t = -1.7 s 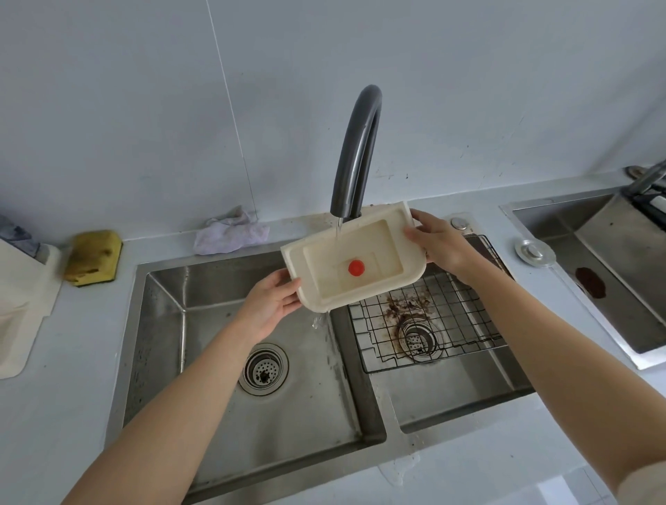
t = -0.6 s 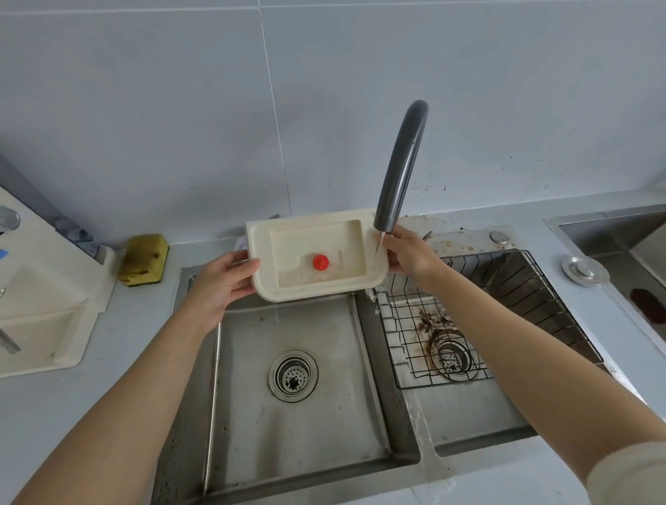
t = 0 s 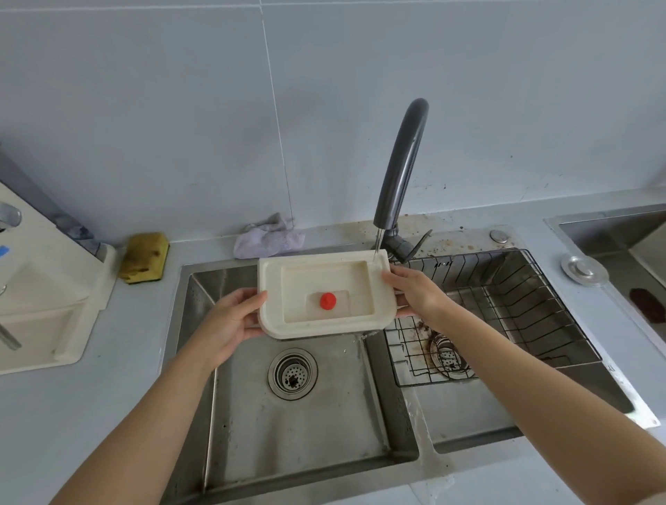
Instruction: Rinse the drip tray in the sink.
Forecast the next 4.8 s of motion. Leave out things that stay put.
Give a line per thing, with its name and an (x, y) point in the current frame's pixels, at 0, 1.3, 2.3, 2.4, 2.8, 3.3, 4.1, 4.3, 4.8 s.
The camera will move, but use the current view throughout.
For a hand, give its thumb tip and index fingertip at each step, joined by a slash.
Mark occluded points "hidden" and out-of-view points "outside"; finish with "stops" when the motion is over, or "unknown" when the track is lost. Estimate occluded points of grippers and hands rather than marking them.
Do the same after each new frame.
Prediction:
cream drip tray with red float: (327, 294) (396, 245) (364, 299) (363, 301) (364, 307) (353, 305) (292, 338) (285, 341) (290, 339)
left hand: (267, 294)/(271, 293) (345, 250)/(345, 246) (317, 304)/(318, 299) (315, 306)/(316, 300) (314, 310)/(315, 307) (301, 312)/(303, 308) (240, 344)/(244, 333) (253, 369)/(237, 323) (266, 346)/(238, 298)
right hand: (381, 271)/(370, 269) (452, 220)/(442, 217) (439, 217)/(418, 238) (436, 215)/(411, 237) (450, 268)/(471, 262) (397, 258)/(405, 249) (326, 374)/(320, 312) (318, 371)/(310, 317) (319, 362)/(313, 336)

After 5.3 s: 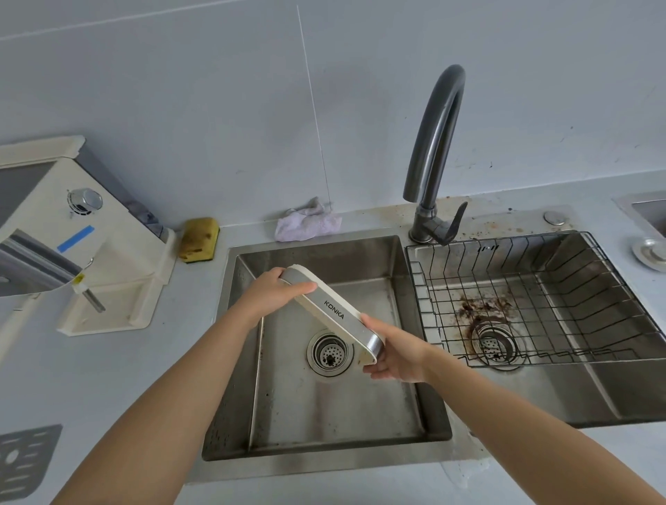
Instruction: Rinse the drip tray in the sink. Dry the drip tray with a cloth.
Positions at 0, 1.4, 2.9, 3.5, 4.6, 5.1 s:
cream drip tray with red float: (333, 311) (329, 315) (254, 291) (265, 287) (287, 270) (271, 276)
pale lilac cloth: (307, 223) (307, 223) (307, 223) (293, 227) (225, 255) (234, 301)
left hand: (315, 282)/(296, 274) (290, 282)/(287, 292) (206, 283)/(221, 287) (216, 277)/(238, 281) (218, 272)/(247, 265) (211, 271)/(250, 276)
right hand: (359, 321)/(353, 344) (352, 310)/(363, 326) (299, 241)/(303, 215) (300, 240)/(291, 221) (222, 267)/(224, 251) (227, 301)/(234, 297)

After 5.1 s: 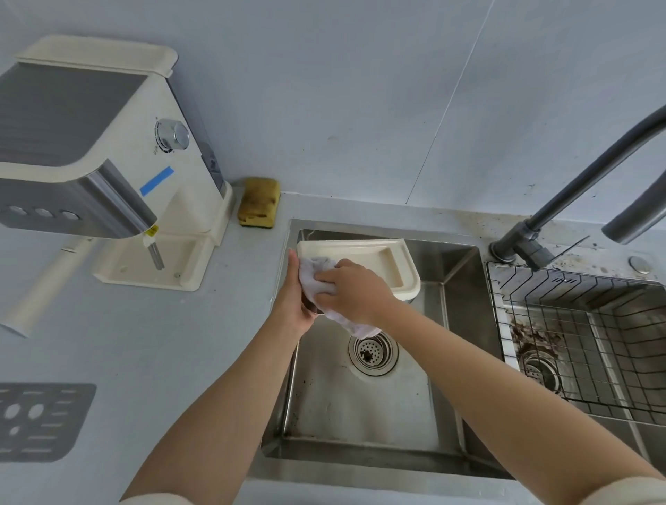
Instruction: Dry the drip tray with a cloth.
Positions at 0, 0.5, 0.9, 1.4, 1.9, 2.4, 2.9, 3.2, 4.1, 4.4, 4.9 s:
cream drip tray with red float: (359, 269) (347, 267) (328, 277) (331, 284) (359, 290) (348, 284) (339, 273) (333, 273) (354, 283) (357, 291) (363, 293)
pale lilac cloth: (324, 292) (333, 294) (366, 288) (391, 262) (318, 245) (376, 253) (407, 271) (407, 306) (359, 298) (374, 308) (377, 287)
left hand: (293, 249)/(333, 263) (303, 257)/(315, 262) (280, 264)/(292, 267) (282, 272)/(292, 273) (317, 263)/(331, 268) (297, 264)/(314, 265) (291, 256)/(302, 257) (287, 257)/(295, 258) (313, 265)/(321, 268) (316, 276)/(319, 278) (317, 277)/(323, 275)
right hand: (319, 291)/(319, 285) (338, 305)/(330, 299) (379, 299)/(361, 286) (405, 270)/(385, 257) (323, 265)/(313, 242) (373, 270)/(359, 258) (391, 264)/(386, 255) (386, 289)/(389, 293) (333, 276)/(343, 290) (346, 298)/(352, 307) (370, 283)/(357, 285)

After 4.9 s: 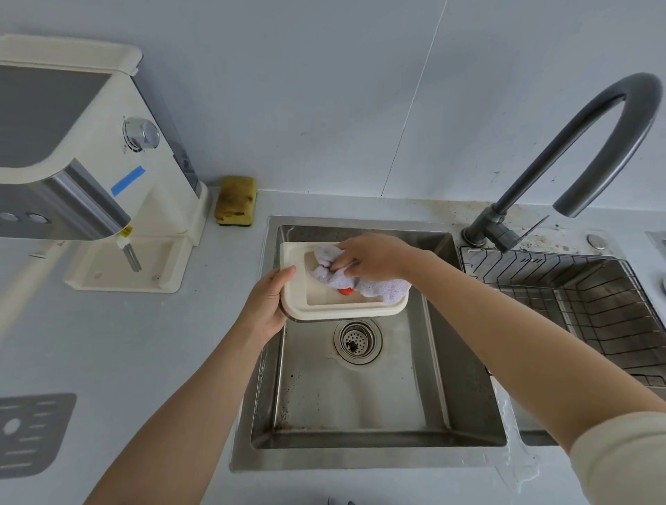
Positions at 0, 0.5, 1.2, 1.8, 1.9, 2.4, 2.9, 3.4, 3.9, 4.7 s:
cream drip tray with red float: (343, 282) (329, 268) (319, 260) (350, 241) (338, 250) (326, 256) (313, 260) (308, 277) (300, 271) (308, 274)
pale lilac cloth: (356, 275) (370, 267) (359, 267) (319, 269) (338, 257) (387, 237) (391, 251) (387, 253) (340, 205) (343, 201)
left hand: (297, 270)/(303, 267) (290, 256)/(291, 255) (286, 253)/(289, 256) (299, 259)/(325, 255) (292, 260)/(310, 257) (276, 263)/(287, 260) (258, 248)/(276, 247) (255, 258)/(272, 263) (252, 257)/(268, 256) (258, 255)/(275, 259)
right hand: (350, 272)/(337, 275) (376, 261)/(365, 260) (344, 237)/(339, 249) (318, 263)/(319, 251) (343, 249)/(343, 239) (389, 229)/(389, 212) (392, 227)/(377, 225) (381, 222)/(373, 221) (344, 203)/(329, 196) (344, 249)/(362, 205)

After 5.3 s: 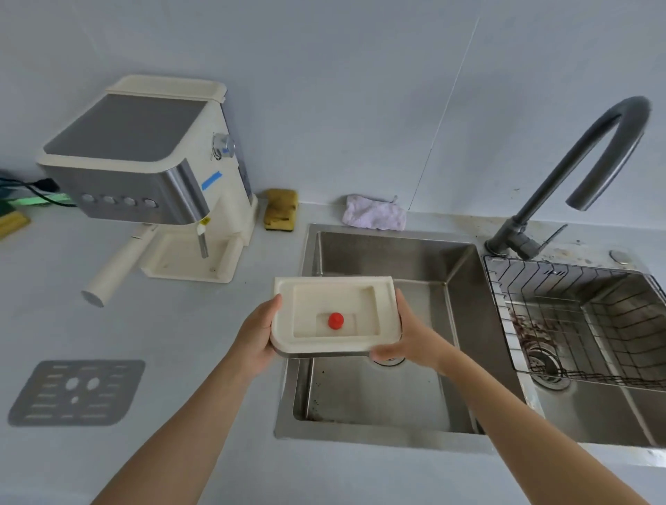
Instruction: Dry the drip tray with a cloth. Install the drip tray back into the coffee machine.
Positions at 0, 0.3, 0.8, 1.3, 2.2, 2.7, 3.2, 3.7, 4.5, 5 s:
cream drip tray with red float: (335, 315) (294, 364) (216, 398) (196, 403) stops
slotted metal drip grate: (77, 393) (77, 393) (77, 393) (77, 393) (90, 390) (98, 389) (95, 392) (84, 401) (218, 392) (215, 392)
left hand: (283, 294)/(300, 298) (232, 351)/(233, 346) (153, 379)/(163, 399) (148, 370)/(122, 400) (17, 401)/(14, 400) (19, 391)/(34, 386) (11, 393)/(17, 392) outside (162, 388)/(130, 382) (162, 387)/(141, 372)
right hand: (368, 361)/(375, 292) (335, 409)/(341, 338) (255, 442)/(265, 362) (214, 460)/(258, 378) (51, 402)/(71, 392) (93, 379)/(135, 373) (100, 386)/(140, 378) (79, 405)/(127, 377) (229, 397)/(259, 375) (226, 395)/(254, 381)

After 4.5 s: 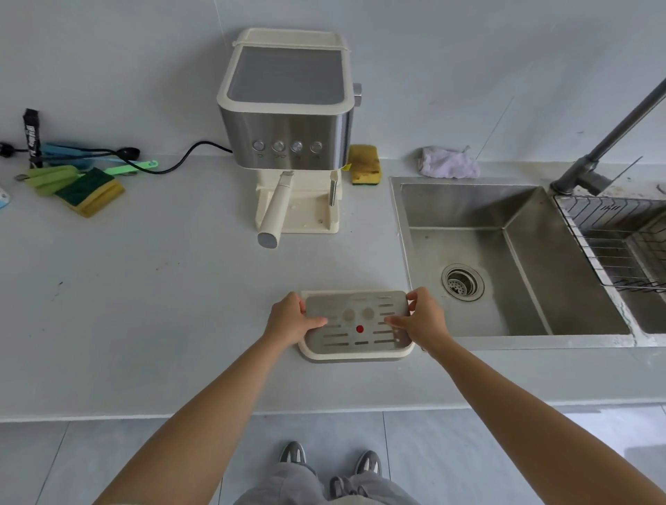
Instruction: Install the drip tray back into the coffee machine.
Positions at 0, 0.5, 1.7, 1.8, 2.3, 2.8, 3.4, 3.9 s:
cream drip tray with red float: (357, 328) (357, 328) (356, 327) (356, 326) (342, 311) (295, 242) (298, 222) (300, 216)
slotted metal drip grate: (357, 323) (352, 323) (352, 320) (351, 319) (338, 306) (299, 242) (307, 225) (310, 220)
left hand: (325, 317)/(304, 311) (323, 317)/(302, 306) (330, 365)/(304, 334) (330, 364)/(304, 335) (315, 347)/(289, 322) (267, 270)/(246, 233) (271, 243)/(256, 215) (273, 233)/(256, 207)
right hand: (386, 319)/(403, 301) (380, 318)/(402, 305) (380, 373)/(402, 299) (380, 368)/(405, 297) (371, 344)/(384, 283) (317, 270)/(331, 222) (316, 247)/(331, 208) (318, 239)/(328, 209)

